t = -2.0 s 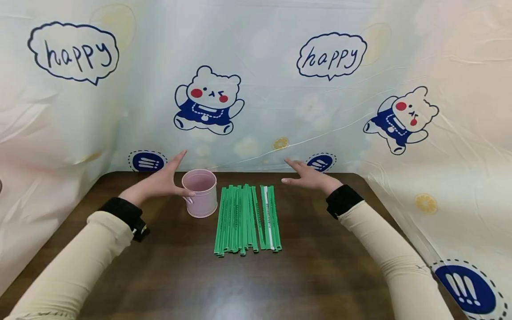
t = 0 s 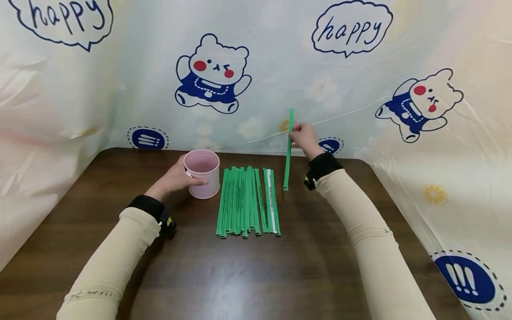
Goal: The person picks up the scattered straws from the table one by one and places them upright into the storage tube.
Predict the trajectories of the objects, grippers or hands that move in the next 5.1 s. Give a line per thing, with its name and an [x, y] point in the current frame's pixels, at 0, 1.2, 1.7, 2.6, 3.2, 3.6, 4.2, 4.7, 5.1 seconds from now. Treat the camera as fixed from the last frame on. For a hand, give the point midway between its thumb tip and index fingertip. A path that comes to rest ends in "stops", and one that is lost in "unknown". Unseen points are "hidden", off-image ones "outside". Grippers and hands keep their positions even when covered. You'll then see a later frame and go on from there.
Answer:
green paper-wrapped straw: [289, 150] [217, 107] [200, 131] [192, 152] [197, 153] stops
green paper-wrapped straw: [275, 203] [275, 203] [275, 203] [275, 203] [275, 203] [275, 203] [275, 203] [281, 206] [283, 195]
right hand: [283, 133] [212, 91] [194, 116] [186, 142] [207, 135] [260, 154] [270, 183] [270, 183] [269, 178]

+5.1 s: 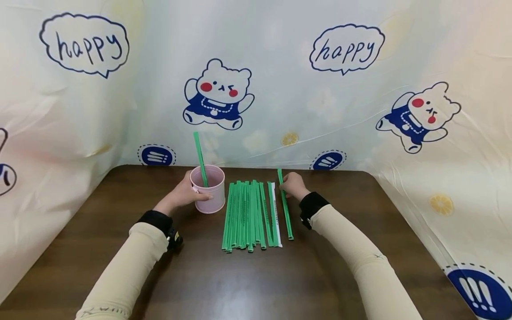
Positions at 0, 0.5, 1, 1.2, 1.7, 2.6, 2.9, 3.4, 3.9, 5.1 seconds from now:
green paper-wrapped straw: [285, 204] [285, 170] [255, 114] [233, 112] [212, 152] [206, 167] stops
white paper-wrapped straw: [276, 214] [276, 214] [276, 214] [276, 214] [276, 214] [276, 214] [276, 214] [276, 214] [276, 214] [283, 204]
right hand: [273, 189] [275, 152] [251, 100] [231, 98] [204, 136] [198, 155] [199, 155] [228, 149] [257, 162] [273, 194]

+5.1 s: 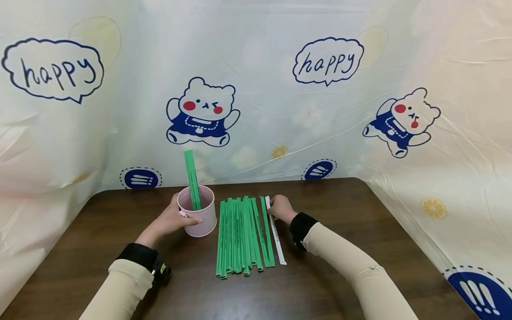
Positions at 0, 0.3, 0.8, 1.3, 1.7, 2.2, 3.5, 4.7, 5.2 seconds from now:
white paper-wrapped straw: [276, 230] [277, 227] [276, 211] [272, 181] [255, 147] [220, 141] [201, 182] [200, 186] [200, 186]
right hand: [265, 208] [265, 209] [265, 189] [262, 157] [247, 126] [214, 117] [192, 164] [195, 169] [224, 167]

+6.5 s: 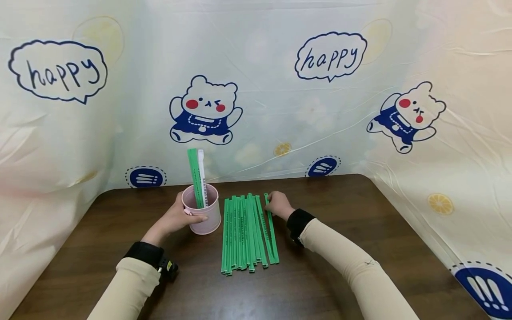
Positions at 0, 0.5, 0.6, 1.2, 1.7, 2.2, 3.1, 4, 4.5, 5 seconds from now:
green paper-wrapped straw: [271, 228] [273, 228] [274, 228] [276, 218] [269, 184] [259, 162] [211, 138] [207, 178] [206, 183] [207, 183]
right hand: [259, 205] [259, 202] [260, 202] [264, 191] [259, 156] [251, 133] [203, 110] [198, 155] [203, 163] [223, 167]

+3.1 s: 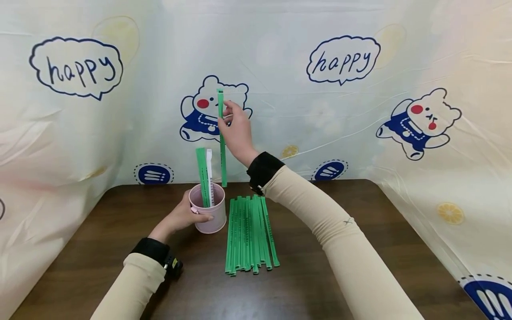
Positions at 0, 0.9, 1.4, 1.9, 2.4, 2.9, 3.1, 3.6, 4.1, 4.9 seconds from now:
green paper-wrapped straw: [222, 138] [215, 177] [214, 183] stops
green paper-wrapped straw: [270, 231] [270, 231] [270, 231] [270, 231] [270, 231] [273, 231] [274, 231] [274, 231] [277, 213] [272, 136]
right hand: [214, 110] [207, 154] [212, 162] [230, 167] [257, 194] [260, 207] [259, 209] [260, 207] [264, 185] [265, 117]

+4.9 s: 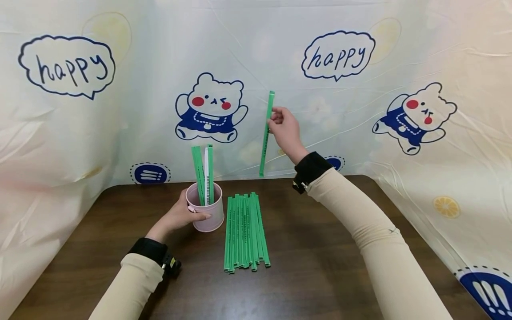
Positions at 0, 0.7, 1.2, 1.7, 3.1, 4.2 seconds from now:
green paper-wrapped straw: [266, 133] [216, 145] [215, 169] [212, 181] stops
right hand: [261, 115] [211, 125] [209, 149] [206, 166] [250, 189] [251, 208]

